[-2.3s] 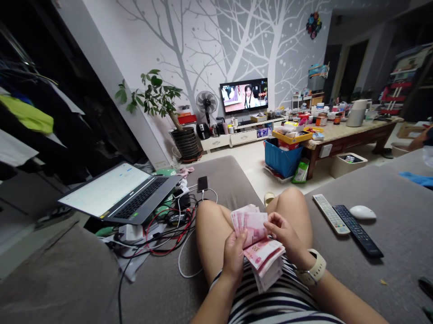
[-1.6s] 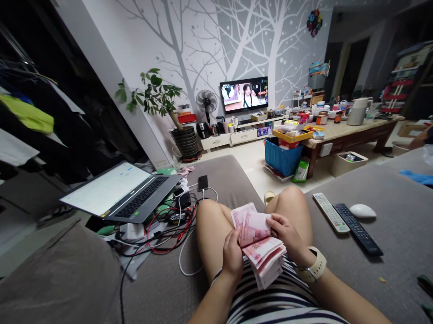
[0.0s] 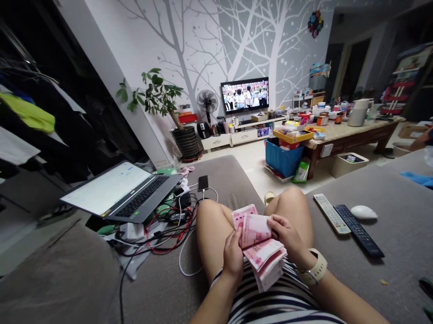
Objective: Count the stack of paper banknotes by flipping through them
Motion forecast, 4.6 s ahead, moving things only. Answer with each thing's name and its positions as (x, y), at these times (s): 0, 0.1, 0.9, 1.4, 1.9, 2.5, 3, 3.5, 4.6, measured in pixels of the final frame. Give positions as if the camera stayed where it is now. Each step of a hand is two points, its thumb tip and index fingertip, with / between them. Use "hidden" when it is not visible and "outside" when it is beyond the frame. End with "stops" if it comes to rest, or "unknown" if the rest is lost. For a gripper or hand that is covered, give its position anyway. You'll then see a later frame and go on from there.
left hand: (240, 228)/(245, 223) (240, 228)/(246, 224) (242, 227)/(249, 222) (243, 227)/(249, 220) (249, 229)/(252, 221) (241, 228)/(246, 223) (243, 227)/(248, 223) (249, 228)/(253, 221) (241, 227)/(248, 223)

